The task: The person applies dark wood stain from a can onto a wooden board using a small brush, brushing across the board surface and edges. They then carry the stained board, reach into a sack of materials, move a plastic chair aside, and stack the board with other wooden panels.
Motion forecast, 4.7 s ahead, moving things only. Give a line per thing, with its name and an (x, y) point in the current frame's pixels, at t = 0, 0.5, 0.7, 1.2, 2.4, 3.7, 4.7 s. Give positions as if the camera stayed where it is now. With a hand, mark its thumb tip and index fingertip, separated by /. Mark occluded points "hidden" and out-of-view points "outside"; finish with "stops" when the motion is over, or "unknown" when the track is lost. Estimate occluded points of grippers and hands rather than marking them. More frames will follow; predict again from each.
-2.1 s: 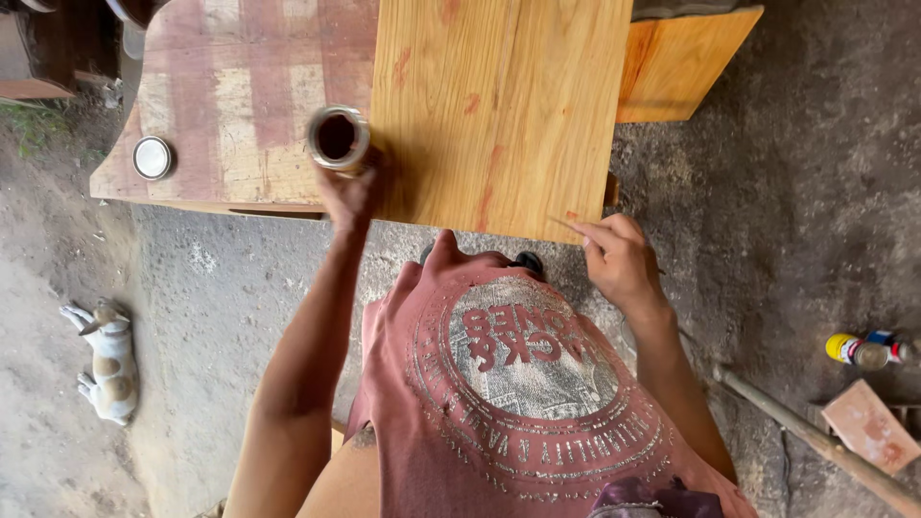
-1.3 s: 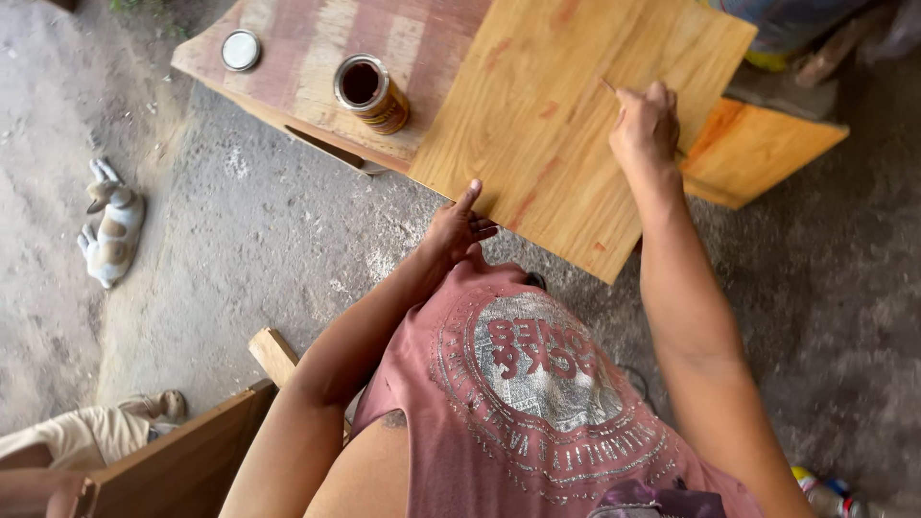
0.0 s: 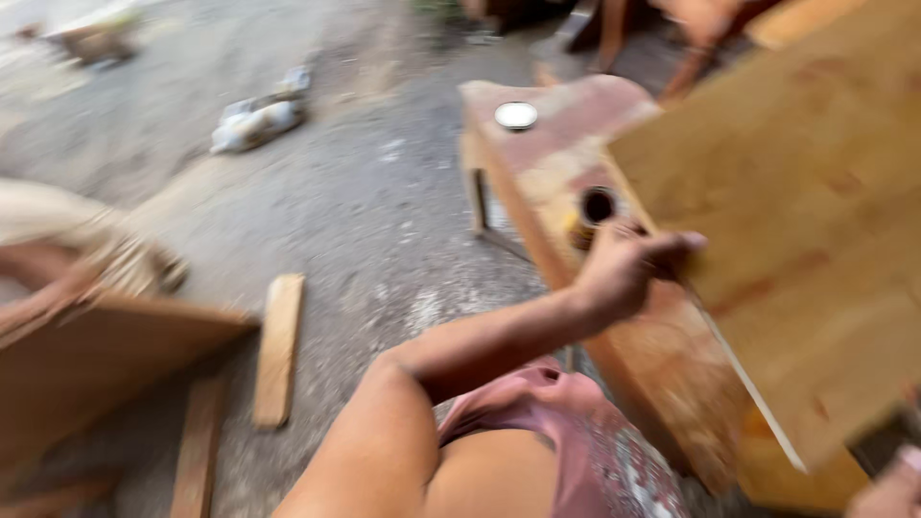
pale wooden board with reddish spots: (792, 223) outside outside outside stops
orange wooden board with a dark red streak: (789, 479) (789, 479) (789, 479) (789, 479) (789, 479) (798, 458) outside
small knife-like applicator with dark handle: (890, 446) outside outside outside (818, 457) hidden hidden
left hand: (689, 237)/(673, 251) (818, 156)/(813, 154) (888, 124)/(882, 131) (850, 409)/(870, 387) (767, 410)/(781, 395) (763, 401)/(772, 390) (721, 324)/(749, 287)

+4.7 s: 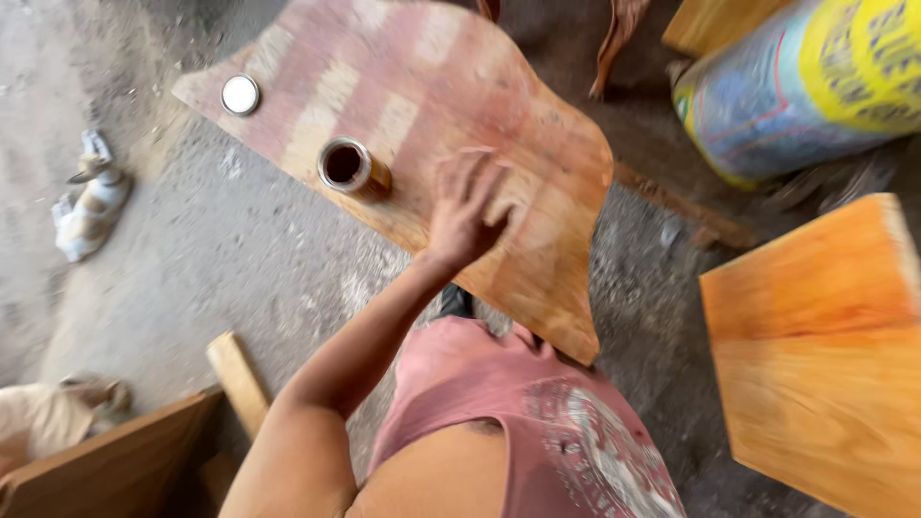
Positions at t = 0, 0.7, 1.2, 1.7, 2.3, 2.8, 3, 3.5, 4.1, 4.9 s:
open yellow can of wood stain: (353, 170) (276, 158) (242, 241) (380, 250) (423, 242) (425, 245) (419, 254) (397, 309) (412, 303) (367, 249)
orange wooden board with a dark red streak: (820, 360) (631, 255) (508, 188) (477, 211) (446, 226) stops
small knife-like applicator with dark handle: hidden hidden hidden (613, 255) (523, 293) (501, 305) (493, 312) (445, 331) (408, 316) (469, 310)
left hand: (513, 208)/(505, 163) (324, 179)/(251, 111) (293, 263)/(207, 204) (411, 279)/(364, 206) (429, 280)/(397, 201) (426, 277)/(417, 214) (420, 284)/(404, 223) (399, 332)/(377, 274) (406, 332)/(392, 270) (384, 279)/(339, 221)

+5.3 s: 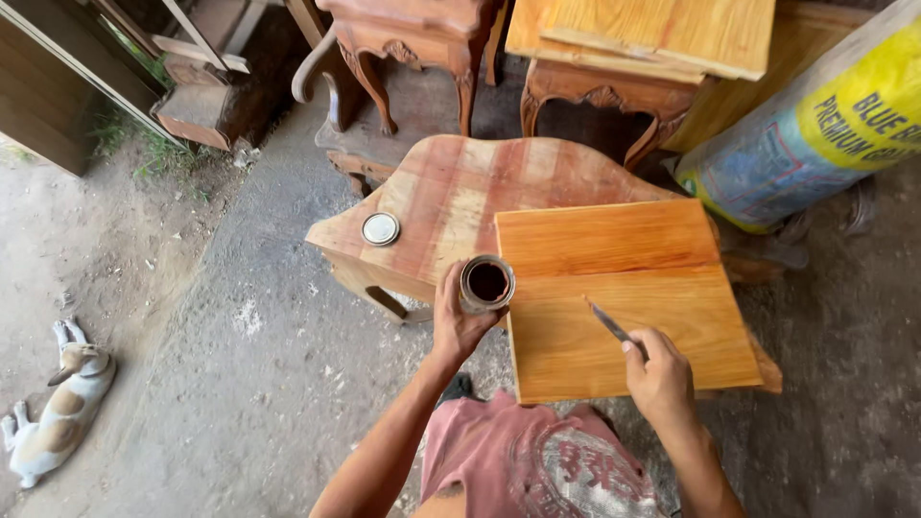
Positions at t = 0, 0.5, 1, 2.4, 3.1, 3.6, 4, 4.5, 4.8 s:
open yellow can of wood stain: (486, 283) (518, 250) (529, 259) (484, 243) (488, 241) stops
small knife-like applicator with dark handle: (613, 327) (605, 294) (592, 302) (591, 302) (582, 296) (588, 289) (589, 293) (592, 294) (574, 309)
left hand: (501, 313)/(462, 264) (528, 277)/(503, 225) (539, 287)/(513, 240) (503, 265)/(469, 231) (506, 269)/(475, 235) (512, 264)/(480, 227) (515, 265)/(480, 227) (511, 267)/(478, 232) (510, 268)/(477, 236)
right hand: (625, 342)/(631, 336) (591, 305)/(613, 306) (595, 306)/(609, 305) (595, 306)/(607, 306) (589, 306)/(604, 305) (595, 296)/(605, 294) (595, 300)/(607, 300) (577, 308)/(601, 305) (576, 324)/(584, 316)

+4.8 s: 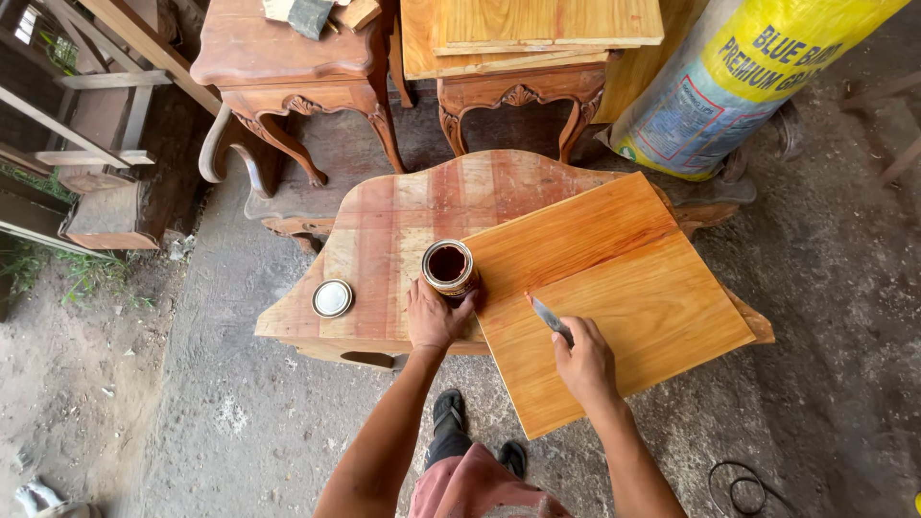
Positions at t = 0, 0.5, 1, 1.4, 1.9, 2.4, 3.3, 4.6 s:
open yellow can of wood stain: (449, 269) (448, 270) (448, 271) (451, 273) (451, 273) (454, 268) (454, 268) (287, 385)
small knife-like applicator with dark handle: (551, 319) (558, 325) (563, 320) (554, 311) (567, 298) (553, 296) (543, 306) (438, 359)
left hand: (475, 295)/(430, 272) (474, 295)/(429, 275) (474, 298)/(431, 282) (477, 301)/(433, 278) (475, 301)/(430, 276) (477, 295)/(434, 269) (478, 295)/(434, 269) (307, 413)/(266, 373)
right hand: (558, 335)/(563, 323) (568, 338)/(568, 321) (572, 333)/(568, 319) (567, 329)/(561, 311) (577, 315)/(561, 294) (565, 311)/(556, 295) (556, 320)/(548, 305) (451, 371)/(444, 356)

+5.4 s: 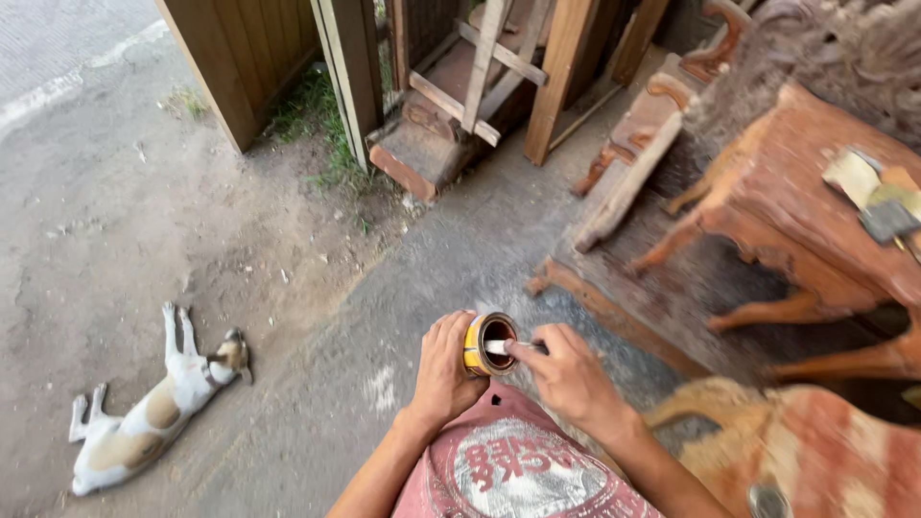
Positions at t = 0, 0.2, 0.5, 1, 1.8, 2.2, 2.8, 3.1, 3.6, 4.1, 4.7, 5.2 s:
open yellow can of wood stain: (489, 344) (439, 273) (397, 198) (287, 121) (241, 114) (187, 64) (161, 28) (157, 30) (165, 26) (239, 117) (391, 288) (505, 397)
small knife-like applicator with dark handle: (514, 347) (472, 275) (444, 196) (322, 124) (289, 121) (222, 71) (178, 31) (163, 27) (181, 33) (218, 88) (397, 365) outside
left hand: (481, 372)/(472, 314) (436, 299)/(422, 242) (398, 225)/(380, 166) (283, 154)/(269, 87) (242, 144)/(223, 83) (188, 92)/(168, 32) (161, 58)/outside (157, 58)/outside (167, 61)/outside (229, 138)/(236, 79) (363, 307)/(412, 260) (472, 410)/(530, 384)
right hand: (534, 366)/(508, 347) (497, 289)/(468, 270) (467, 214)/(439, 193) (343, 143)/(318, 122) (310, 136)/(281, 119) (245, 88)/(220, 65) (185, 48)/(177, 27) (170, 43)/(165, 22) (188, 49)/(181, 24) (214, 108)/(230, 86) (389, 406)/(400, 396) outside

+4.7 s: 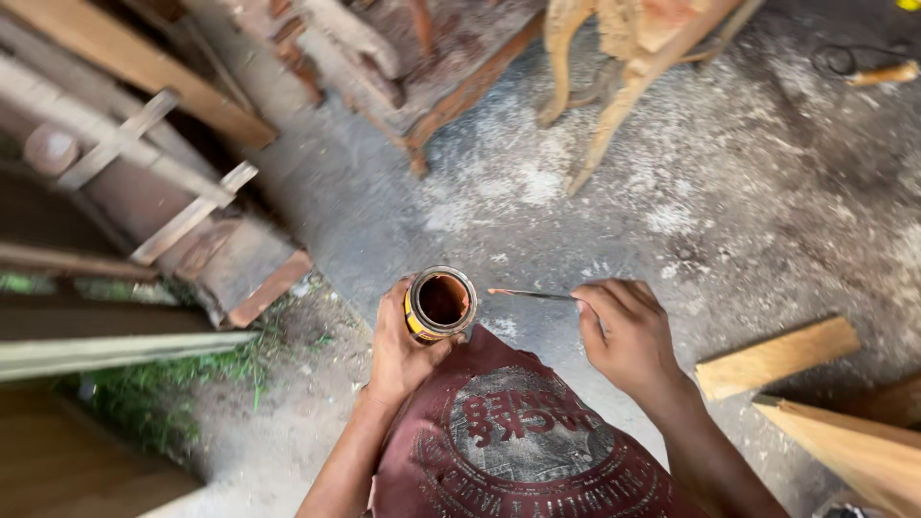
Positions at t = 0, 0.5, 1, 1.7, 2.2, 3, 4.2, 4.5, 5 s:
open yellow can of wood stain: (439, 304) (559, 201) (678, 75) outside outside outside stops
small knife-like applicator with dark handle: (540, 295) (693, 244) (819, 127) outside outside outside outside outside outside
left hand: (455, 336)/(410, 276) (569, 235)/(548, 175) (677, 109)/(672, 45) (785, 13)/outside outside outside outside outside outside
right hand: (581, 305)/(574, 292) (715, 265)/(721, 251) (852, 147)/(854, 141) outside outside outside outside outside outside

